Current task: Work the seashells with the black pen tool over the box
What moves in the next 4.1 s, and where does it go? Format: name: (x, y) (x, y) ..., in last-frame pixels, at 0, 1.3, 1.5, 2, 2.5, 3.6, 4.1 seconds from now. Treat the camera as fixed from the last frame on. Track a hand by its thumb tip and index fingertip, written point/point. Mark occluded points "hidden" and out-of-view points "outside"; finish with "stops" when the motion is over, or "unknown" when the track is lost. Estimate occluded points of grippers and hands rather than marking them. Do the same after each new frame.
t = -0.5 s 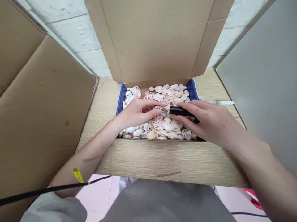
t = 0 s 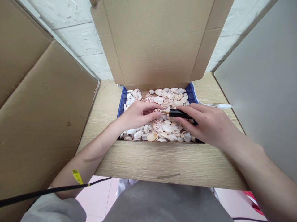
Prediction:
right hand: (176, 118)/(177, 112) (178, 115)/(177, 112) (178, 115)/(176, 110) (177, 116)/(175, 110) (177, 118)/(177, 113) (181, 113)/(177, 104) (175, 117)/(175, 109)

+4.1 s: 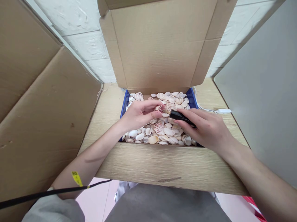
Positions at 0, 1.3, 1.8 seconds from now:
left hand: (165, 115)/(166, 109) (166, 120)/(169, 98) (167, 120)/(170, 108)

